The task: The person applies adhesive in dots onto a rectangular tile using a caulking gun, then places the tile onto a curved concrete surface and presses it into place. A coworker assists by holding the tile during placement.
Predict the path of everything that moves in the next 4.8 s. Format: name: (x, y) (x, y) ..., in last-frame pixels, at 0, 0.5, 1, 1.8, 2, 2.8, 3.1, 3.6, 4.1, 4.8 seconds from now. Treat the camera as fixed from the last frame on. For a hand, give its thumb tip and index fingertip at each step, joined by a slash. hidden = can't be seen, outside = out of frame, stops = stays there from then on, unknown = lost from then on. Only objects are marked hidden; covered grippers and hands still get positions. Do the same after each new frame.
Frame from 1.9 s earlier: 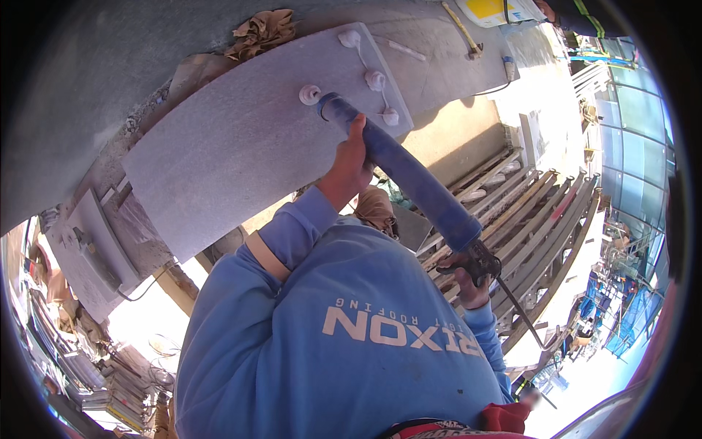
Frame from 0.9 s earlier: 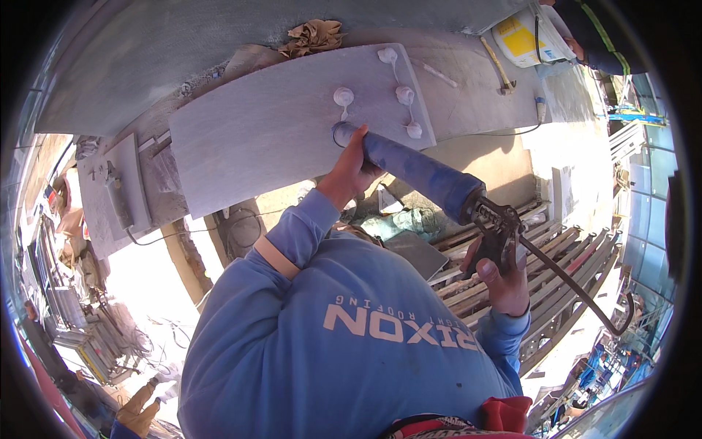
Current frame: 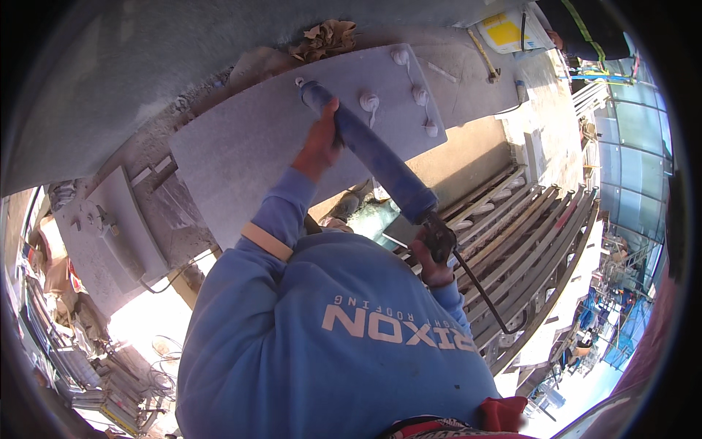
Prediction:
blue barrel caulking gun: (386, 167) (391, 169) (395, 167) (397, 162) (398, 163) (400, 160) (405, 168) (425, 220) (420, 212) (426, 214)
left hand: (332, 101)/(345, 110) (334, 102)/(346, 111) (337, 101)/(348, 111) (338, 98)/(349, 108) (338, 98)/(350, 108) (339, 97)/(352, 109) (346, 103)/(356, 117) (370, 156)/(378, 171) stops
right hand: (413, 246)/(416, 238) (414, 247)/(421, 239) (436, 255)/(426, 235) (430, 246)/(435, 233) (432, 247)/(434, 235) (433, 242)/(435, 233) (438, 254)/(433, 238) (463, 299)/(463, 283) (453, 287)/(461, 277) (462, 290)/(463, 281)

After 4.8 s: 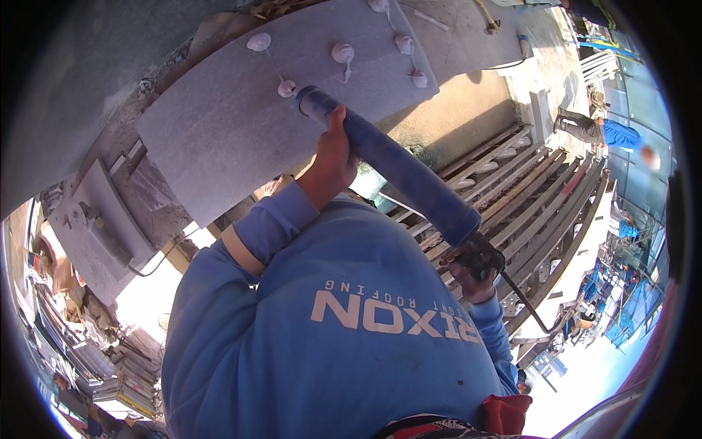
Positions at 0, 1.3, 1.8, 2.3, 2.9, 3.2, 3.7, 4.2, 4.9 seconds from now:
blue barrel caulking gun: (408, 175) (408, 175) (411, 176) (416, 176) (417, 172) (414, 177) (433, 204) (433, 200) (446, 189)
left hand: (337, 107)/(352, 121) (330, 105)/(350, 114) (330, 103)/(350, 111) (338, 104)/(355, 115) (334, 103)/(353, 115) (338, 106)/(356, 118) (383, 148)/(387, 163) (376, 148)/(381, 161) (382, 143)/(389, 152)
right hand: (452, 265)/(454, 254) (454, 276)/(460, 247) (468, 293)/(479, 250) (456, 279)/(461, 248) (458, 269)/(472, 241) (466, 276)/(473, 250) (515, 294)/(481, 270) (499, 285)/(496, 259) (526, 269)/(502, 244)

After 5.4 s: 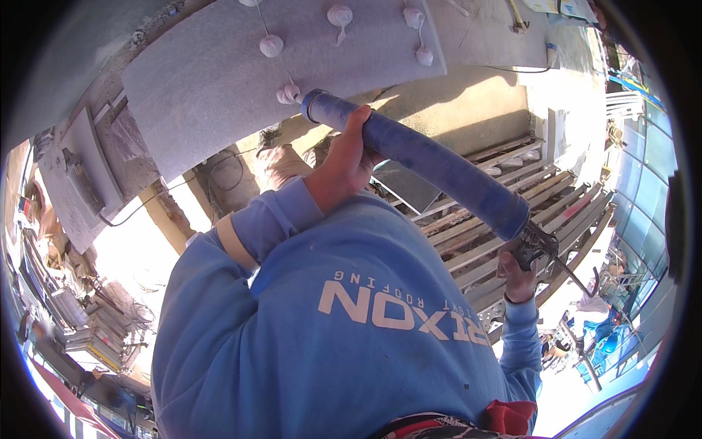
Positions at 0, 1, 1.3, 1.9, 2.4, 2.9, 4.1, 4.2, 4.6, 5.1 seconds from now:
blue barrel caulking gun: (437, 167) (435, 162) (444, 159) (447, 172) (446, 148) (295, 145) (315, 140) (320, 136) (305, 138) (317, 135)
left hand: (363, 105)/(377, 121) (363, 104)/(376, 119) (368, 100)/(382, 114) (344, 99)/(368, 108) (332, 58)/(362, 69) (226, 80)/(251, 88) (225, 82)/(257, 88) (225, 81)/(259, 87) stops
right hand: (501, 258)/(502, 244) (506, 255)/(513, 229) (526, 256)/(511, 228) (525, 290)/(513, 235) (524, 309)/(537, 245) (367, 276)/(369, 230) (397, 269)/(409, 236) (402, 267)/(416, 236) (392, 282)/(412, 232) (419, 258)/(414, 234)

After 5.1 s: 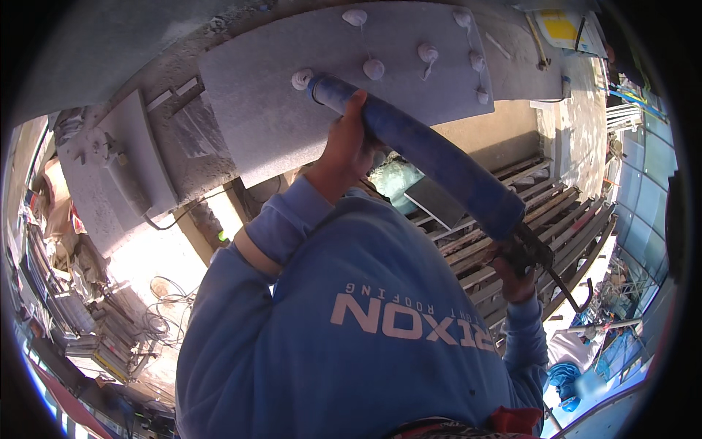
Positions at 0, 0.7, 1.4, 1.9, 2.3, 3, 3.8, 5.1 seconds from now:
blue barrel caulking gun: (438, 160) (433, 177) (445, 172) (465, 168) (460, 165) (450, 160) (361, 103) (359, 93)
left hand: (357, 92)/(379, 105) (346, 93)/(380, 106) (352, 91)/(368, 99) (368, 84)/(390, 97) (374, 93)/(395, 108) (345, 105)/(373, 111) (268, 60)/(296, 63) (260, 60)/(290, 59)
right hand: (501, 257)/(493, 240) (480, 269)/(481, 250) (493, 267)/(494, 240) (512, 284)/(523, 239) (513, 273)/(509, 243) (527, 265)/(539, 221) (433, 208)/(435, 192) (441, 217)/(444, 189)

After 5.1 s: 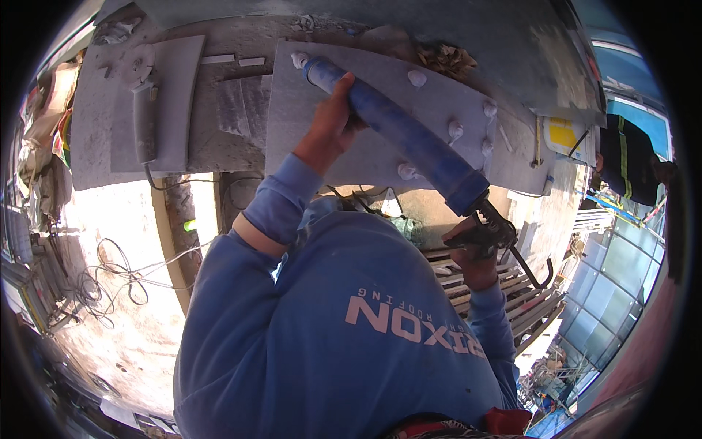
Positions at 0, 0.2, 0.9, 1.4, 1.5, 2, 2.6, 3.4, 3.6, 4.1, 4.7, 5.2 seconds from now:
blue barrel caulking gun: (417, 140) (419, 139) (423, 137) (426, 136) (427, 136) (428, 136) (432, 141) (423, 217) (420, 222) (423, 214) (427, 215) (430, 209)
left hand: (347, 75)/(362, 87) (350, 74)/(365, 86) (351, 71)/(365, 86) (354, 72)/(367, 86) (355, 72)/(368, 87) (358, 72)/(370, 88) (361, 78)/(374, 94) (360, 167)/(373, 173) (354, 175)/(371, 179) (354, 171)/(370, 175) stops
right hand: (450, 254)/(454, 234) (449, 247)/(463, 240) (465, 251)/(468, 216) (459, 244)/(473, 232) (461, 245)/(473, 231) (467, 247)/(477, 219) (472, 256)/(481, 228) (493, 301)/(474, 283) (484, 298)/(473, 285) (483, 282)/(491, 267) (494, 295)/(487, 266) (490, 278)/(494, 261)

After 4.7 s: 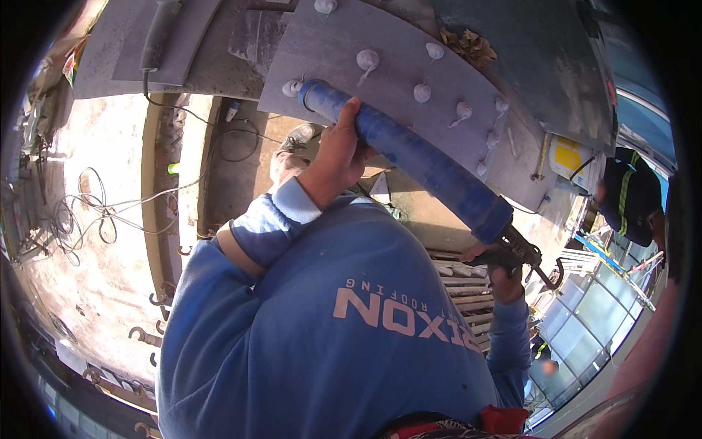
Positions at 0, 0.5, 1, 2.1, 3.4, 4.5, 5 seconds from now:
blue barrel caulking gun: (426, 164) (429, 162) (434, 160) (440, 155) (437, 116) (438, 120) (449, 108)
left hand: (354, 100)/(369, 115) (355, 102)/(373, 115) (358, 97)/(378, 110) (364, 92)/(382, 105) (362, 53)/(377, 68) (366, 52)/(378, 70) (359, 52)/(382, 64)
right hand: (489, 271)/(483, 239) (483, 258)/(491, 239) (497, 267)/(501, 236) (496, 265)/(501, 237) (490, 234)/(492, 203) (482, 231)/(490, 212) (507, 221)/(519, 195)

